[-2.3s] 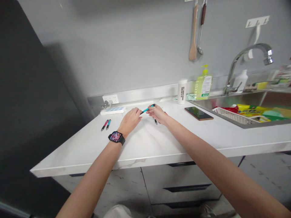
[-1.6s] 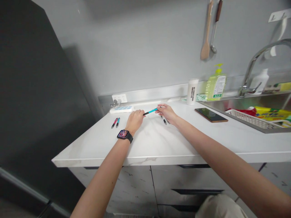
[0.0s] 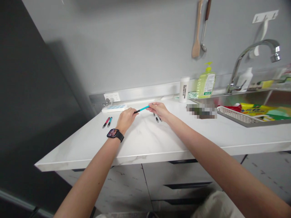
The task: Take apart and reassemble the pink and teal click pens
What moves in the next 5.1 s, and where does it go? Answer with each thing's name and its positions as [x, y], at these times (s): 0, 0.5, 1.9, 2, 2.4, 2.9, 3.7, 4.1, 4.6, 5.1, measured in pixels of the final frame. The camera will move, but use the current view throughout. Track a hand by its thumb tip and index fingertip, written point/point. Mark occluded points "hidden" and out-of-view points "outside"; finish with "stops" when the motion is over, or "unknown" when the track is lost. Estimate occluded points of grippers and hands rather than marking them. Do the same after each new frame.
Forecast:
teal click pen barrel: [145, 108] [143, 110] [144, 112] [144, 112] [143, 112] [143, 112] [152, 113] [149, 111] [142, 114] [153, 115]
black pen grip and tip section: [137, 111] [136, 114] [138, 117] [138, 117] [136, 119] [137, 119] [133, 122] stops
left hand: [137, 114]/[137, 113] [138, 116]/[138, 120] [141, 118]/[140, 113] [140, 117]/[139, 114] [140, 117]/[139, 115] [140, 117]/[140, 117] [133, 123]/[136, 123] [134, 124]/[136, 123] [133, 121]/[132, 121] [132, 121]/[132, 121]
right hand: [149, 105]/[150, 105] [147, 106]/[148, 105] [146, 109]/[146, 105] [146, 109]/[145, 105] [145, 109]/[145, 104] [146, 109]/[146, 104] [152, 110]/[151, 106] [149, 110]/[149, 105] [147, 114]/[148, 112] [148, 112]/[149, 111]

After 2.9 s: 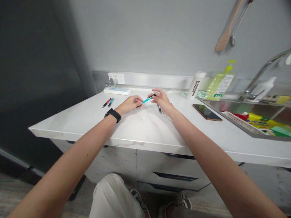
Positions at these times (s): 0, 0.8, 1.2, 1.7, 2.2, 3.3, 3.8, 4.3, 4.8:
teal click pen barrel: [148, 99] [156, 103] [154, 101] [146, 101] [157, 104] [152, 103] [146, 106] stops
black pen grip and tip section: [140, 105] [135, 108] stops
left hand: [144, 104]/[143, 104] [135, 109]/[137, 109] [136, 110]/[137, 109] [135, 106]/[134, 107] stops
right hand: [152, 97]/[153, 91] [157, 100]/[157, 95] [155, 98]/[156, 94] [151, 102]/[153, 100] [153, 101]/[154, 100] [153, 101]/[153, 99] [153, 105]/[152, 101] stops

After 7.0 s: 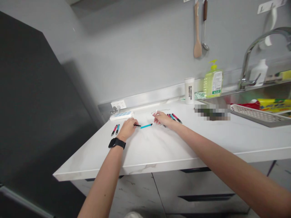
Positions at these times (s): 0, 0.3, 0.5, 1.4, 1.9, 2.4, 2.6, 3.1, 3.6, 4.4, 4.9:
teal click pen barrel: [146, 126] [146, 126] [146, 126] [145, 127] [145, 126] [149, 123] [150, 122] [147, 118] [146, 121] [148, 125] [151, 123]
thin white ink refill: [155, 118] [155, 125] [156, 132] stops
right hand: [154, 116]/[153, 117] [153, 122]/[150, 119] [152, 126]/[149, 120] [150, 128]/[149, 128] [152, 124]/[147, 126] [155, 125]/[152, 125] [156, 122]/[153, 124] [154, 117]/[152, 115] [153, 119]/[152, 116] [151, 119]/[152, 119] [153, 119]/[153, 119]

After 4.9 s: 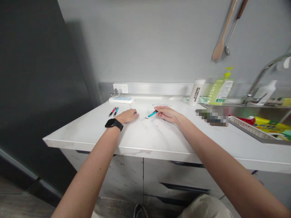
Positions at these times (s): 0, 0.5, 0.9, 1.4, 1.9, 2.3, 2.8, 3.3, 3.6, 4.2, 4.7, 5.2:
teal click pen barrel: [153, 113] [148, 110] [149, 109] [148, 109] [151, 112] [149, 114] stops
black pen grip and tip section: [136, 113] [136, 113] [136, 113] [136, 114] [137, 115] [140, 114] [142, 115] [143, 114] [143, 114] [144, 112] [144, 110] [145, 110]
thin white ink refill: [156, 122] [156, 122] [156, 122] [156, 122] [156, 122] [156, 122] [156, 122] [156, 122] [156, 122] [156, 122] [148, 119] [156, 102]
left hand: [139, 115]/[137, 115] [139, 115]/[137, 114] [139, 115]/[137, 114] [139, 115]/[137, 114] [134, 117]/[136, 115] [136, 115]/[139, 114] [138, 115]/[141, 115] [139, 115]/[143, 115] [139, 115]/[143, 115] [142, 114]/[144, 113] stops
right hand: [155, 110]/[155, 109] [155, 115]/[154, 109] [155, 115]/[155, 110] [154, 114]/[155, 111] [154, 110]/[156, 111] [152, 115]/[151, 116] [149, 117]/[149, 117] [151, 113]/[150, 114] [150, 113]/[149, 114] [150, 113]/[150, 114] [151, 119]/[151, 120] [154, 102]/[154, 102]

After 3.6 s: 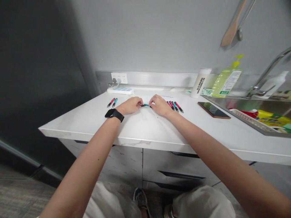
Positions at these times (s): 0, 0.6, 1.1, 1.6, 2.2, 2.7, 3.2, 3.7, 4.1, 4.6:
teal click pen barrel: [146, 105] [146, 105] [146, 105] [146, 105] [146, 105] [146, 105] [146, 105] [147, 107] [151, 96] [155, 93]
black pen grip and tip section: [142, 105] [144, 103] [144, 100] [145, 100] [145, 101] [147, 100] [147, 99] [141, 98] stops
thin white ink refill: [156, 114] [156, 114] [148, 110] [157, 92] [155, 93] [154, 95] [152, 95] [144, 91] [145, 92] [147, 95]
left hand: [139, 106]/[143, 106] [142, 105]/[144, 104] [143, 104]/[144, 103] [143, 103]/[144, 102] [143, 104]/[145, 103] [146, 104]/[147, 103] [145, 103]/[147, 102] [141, 102]/[141, 100] [138, 101]/[140, 99] [138, 101]/[141, 100]
right hand: [150, 104]/[149, 105] [150, 104]/[150, 105] [151, 110]/[151, 111] [154, 93]/[155, 93] [155, 92]/[156, 91] [149, 98]/[150, 97] [153, 93]/[150, 90] [153, 108]/[149, 107] [157, 96]/[158, 92] [164, 89]/[166, 87]

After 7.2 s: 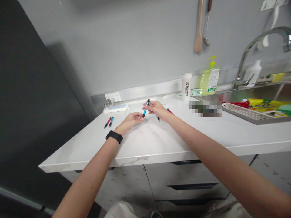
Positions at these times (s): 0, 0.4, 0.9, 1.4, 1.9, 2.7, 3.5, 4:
teal click pen barrel: [146, 108] [146, 109] [146, 109] [147, 109] [146, 108] [143, 116] [154, 110] [161, 121]
black pen grip and tip section: [143, 116] [143, 117] [143, 117] [144, 116] [142, 117] [137, 111] [156, 118] [168, 128]
left hand: [145, 120]/[145, 118] [145, 121]/[143, 118] [145, 121]/[143, 119] [146, 120]/[144, 118] [144, 118]/[144, 118] [133, 112]/[137, 111] [135, 118]/[136, 118] [136, 122]/[137, 123]
right hand: [144, 107]/[145, 107] [142, 108]/[145, 108] [143, 108]/[143, 107] [142, 108]/[145, 107] [143, 106]/[146, 106] [143, 116]/[141, 115] [151, 105]/[151, 102] [153, 117]/[154, 115]

